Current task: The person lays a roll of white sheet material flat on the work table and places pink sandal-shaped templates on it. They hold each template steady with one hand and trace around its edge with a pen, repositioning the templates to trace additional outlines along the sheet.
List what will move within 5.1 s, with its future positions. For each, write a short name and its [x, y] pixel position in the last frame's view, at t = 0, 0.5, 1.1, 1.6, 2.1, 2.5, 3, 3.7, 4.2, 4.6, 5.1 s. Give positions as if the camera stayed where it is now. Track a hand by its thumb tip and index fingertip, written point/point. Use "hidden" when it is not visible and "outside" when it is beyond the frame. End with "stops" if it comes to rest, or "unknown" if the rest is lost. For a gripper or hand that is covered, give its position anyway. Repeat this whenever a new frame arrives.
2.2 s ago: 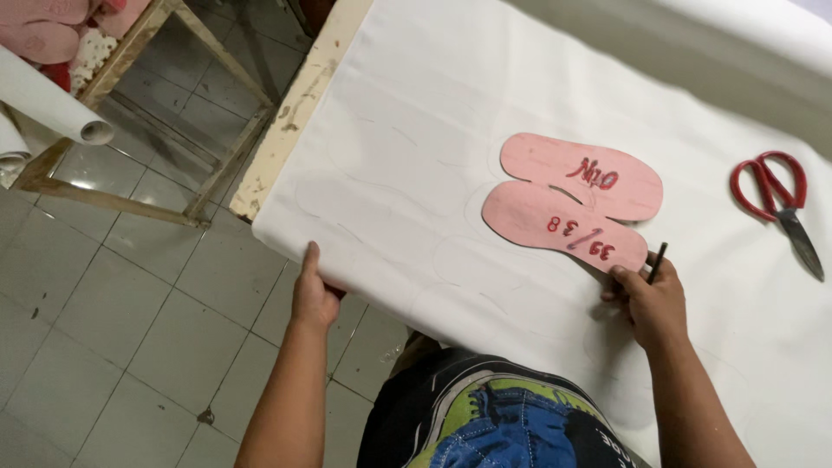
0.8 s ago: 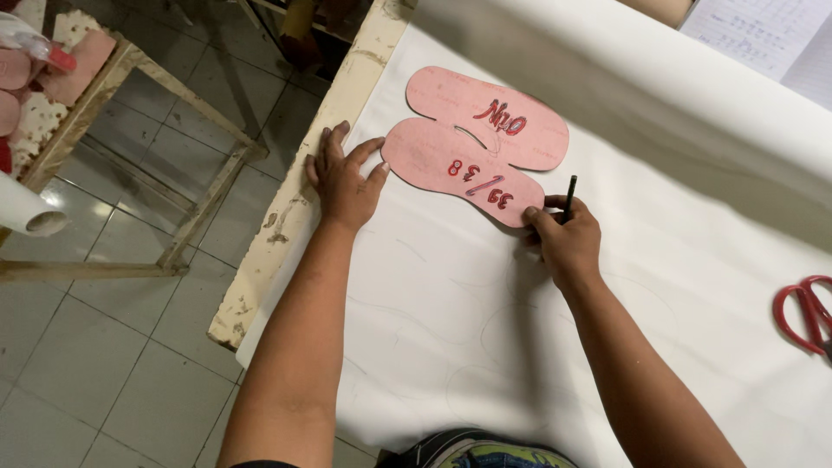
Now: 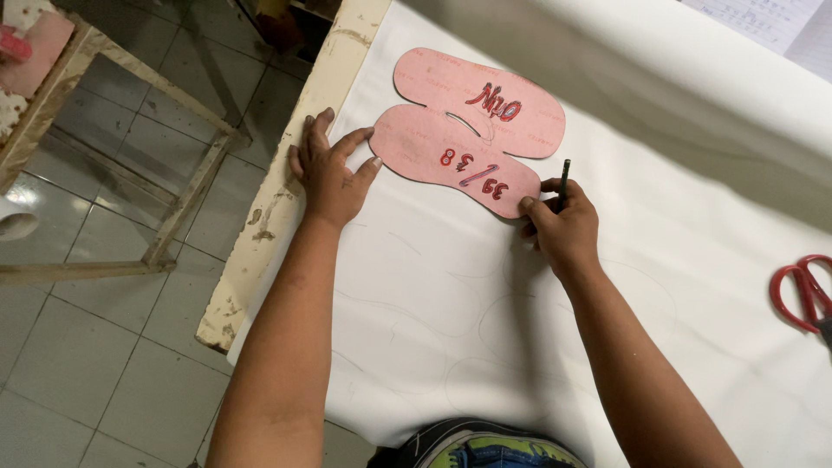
black pen: [563, 186] [546, 167] [449, 164] [363, 110] [417, 74] [445, 18] [596, 147] [562, 220] [533, 219] [437, 193] [502, 123]
left hand: [381, 162]/[374, 134] [457, 186]/[459, 172] [497, 200]/[498, 171] [510, 195]/[499, 170] [485, 193]/[473, 164] [484, 192]/[470, 156] [500, 198]/[482, 165] [478, 162]/[472, 157] [457, 114]/[465, 155] [450, 113]/[465, 150] [459, 173]/[461, 157]
right hand: [527, 199]/[539, 190] [524, 192]/[552, 172] [440, 178]/[446, 176] [354, 129]/[371, 129] [407, 89]/[430, 94] [423, 23]/[441, 28] [579, 147]/[584, 143] [543, 219]/[552, 214] [517, 223]/[526, 217] [419, 196]/[423, 186] [490, 125]/[489, 123]

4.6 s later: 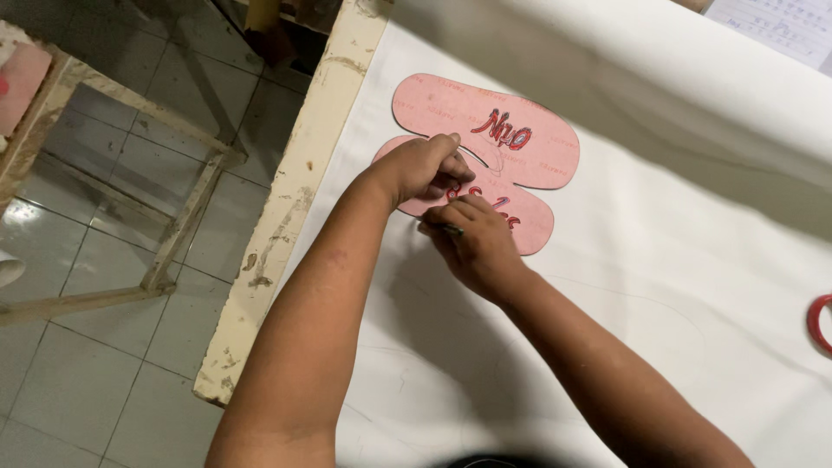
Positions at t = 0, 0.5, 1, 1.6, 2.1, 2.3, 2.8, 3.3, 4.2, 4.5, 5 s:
pink double sandal template: [476, 161] [475, 161] [473, 162] [471, 162] [602, 208] [659, 219] [658, 226] [654, 226] [646, 223] [657, 226] [661, 230]
black pen: [443, 227] [510, 148] [503, 147] [580, 212] [701, 279] [777, 304] [759, 296] [768, 301] [740, 290] [736, 254] [578, 206]
left hand: [454, 138]/[470, 175] [466, 203]/[467, 186] [469, 202]/[468, 187] [453, 190]/[452, 170] [449, 179]/[436, 147] [460, 193]/[454, 163] [550, 264]/[551, 231] [551, 257]/[545, 220] [538, 260]/[555, 244] [624, 326]/[643, 282] [629, 327]/[639, 290]
right hand: [424, 231]/[428, 221] [498, 151]/[495, 147] [487, 151]/[490, 149] [550, 219]/[553, 218] [660, 274]/[674, 268] [725, 306]/[740, 290] [723, 298]/[731, 278] [723, 298]/[730, 286] [712, 297]/[724, 286] [721, 255]/[723, 256] [566, 215]/[568, 215]

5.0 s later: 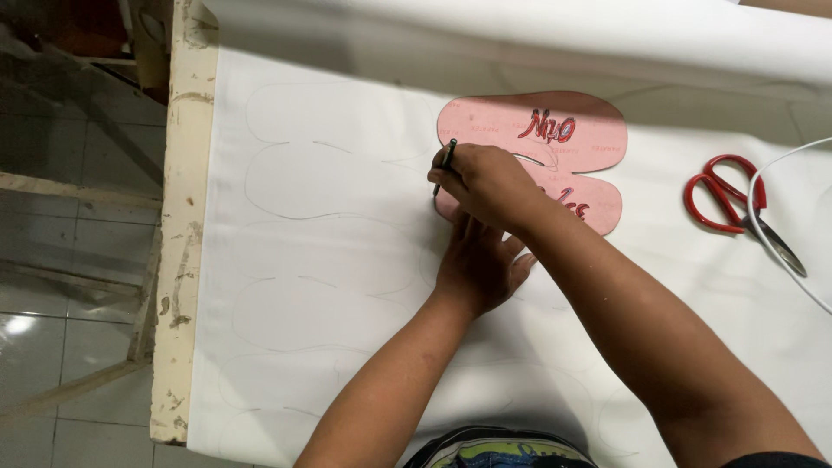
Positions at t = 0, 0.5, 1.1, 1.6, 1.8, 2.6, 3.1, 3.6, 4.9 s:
black pen: [445, 165] [449, 120] [636, 77] [609, 171] [649, 191] [459, 215] [567, 166] [539, 129] [645, 198]
left hand: [532, 261]/[530, 225] [531, 261]/[536, 217] [532, 260]/[537, 215] [532, 261]/[535, 217] [530, 256]/[534, 217] [506, 119]/[517, 181] [507, 221]/[518, 206] stops
right hand: [434, 177]/[442, 176] [444, 134]/[461, 135] [618, 78]/[620, 75] [597, 174]/[599, 169] [632, 191]/[632, 185] [447, 221]/[454, 215] [543, 165]/[543, 164] [523, 127]/[529, 129] [608, 206]/[615, 205]

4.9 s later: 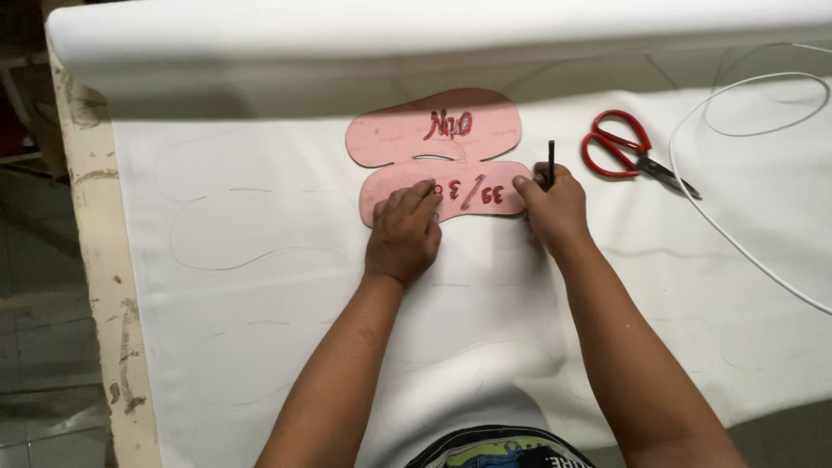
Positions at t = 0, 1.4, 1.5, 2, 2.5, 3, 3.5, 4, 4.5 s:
pink double sandal template: [442, 160] [648, 294] [642, 292] [627, 292] [626, 290] [639, 290] [650, 221] [585, 237] [604, 238]
black pen: [551, 166] [764, 309] [830, 298] outside outside outside [761, 270] [714, 300] [721, 261]
roll of white sheet material: [474, 234] [474, 234] [474, 234] [599, 229] [592, 230] [532, 236] stops
left hand: [433, 219]/[438, 199] [615, 354]/[576, 316] [610, 344]/[574, 309] [605, 350]/[578, 316] [618, 367]/[601, 333] [595, 357]/[571, 317] [565, 349]/[529, 310] [634, 316]/[627, 311] [549, 329]/[524, 306]
right hand: [521, 181]/[530, 179] [753, 322]/[741, 295] [807, 306]/[810, 293] outside outside outside [723, 275]/[718, 277] [701, 311]/[673, 299] [693, 280]/[688, 259]

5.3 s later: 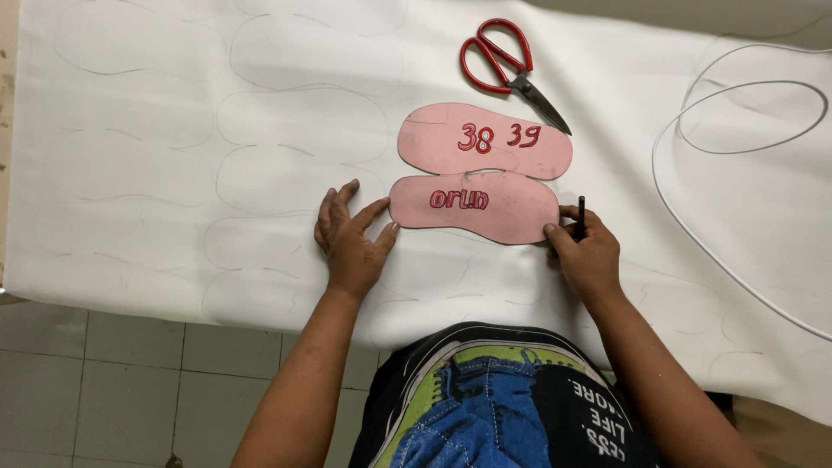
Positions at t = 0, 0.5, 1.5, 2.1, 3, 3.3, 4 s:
black pen: [580, 222] [574, 221] [546, 80] [387, 193] [416, 103] [548, 109] [574, 187]
red-handled scissors: [516, 81] [516, 81] [531, 50] [539, 52] stops
left hand: [398, 229]/[388, 204] [397, 230]/[387, 206] [497, 269]/[492, 216] [497, 276]/[486, 231] [468, 237]/[497, 201] [469, 230]/[497, 198] [470, 229]/[500, 195]
right hand: [548, 227]/[556, 213] [546, 229]/[557, 215] [536, 96]/[548, 70] [377, 205]/[392, 201] [407, 111]/[414, 109] [533, 116]/[536, 115] [559, 187]/[560, 182]

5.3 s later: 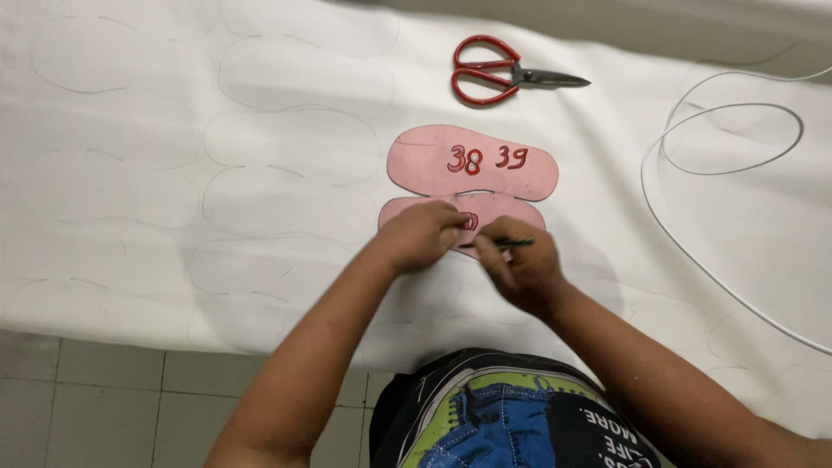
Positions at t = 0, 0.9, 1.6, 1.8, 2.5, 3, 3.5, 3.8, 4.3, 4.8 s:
pink double sandal template: [469, 194] [468, 194] [469, 198] [463, 196] [514, 88] [486, 73] stops
black pen: [499, 243] [484, 193] [546, 104] [590, 183] [601, 130] [584, 115] [585, 109] [581, 112] stops
red-handled scissors: [515, 77] [515, 77] [522, 101] [552, 190] [535, 282] stops
left hand: [459, 233]/[470, 219] [453, 259]/[461, 230] [415, 236]/[372, 203] [393, 217]/[379, 218] [427, 108]/[407, 81] [405, 132]/[390, 89] [405, 127]/[394, 95] [403, 127]/[394, 93] [403, 128]/[395, 95] [402, 127]/[389, 98]
right hand: [479, 242]/[480, 242] [469, 197]/[472, 191] [546, 126]/[555, 117] [575, 209]/[577, 197] [574, 132]/[582, 135] [553, 116]/[561, 120] [555, 121]/[564, 117] [550, 124]/[563, 124] stops

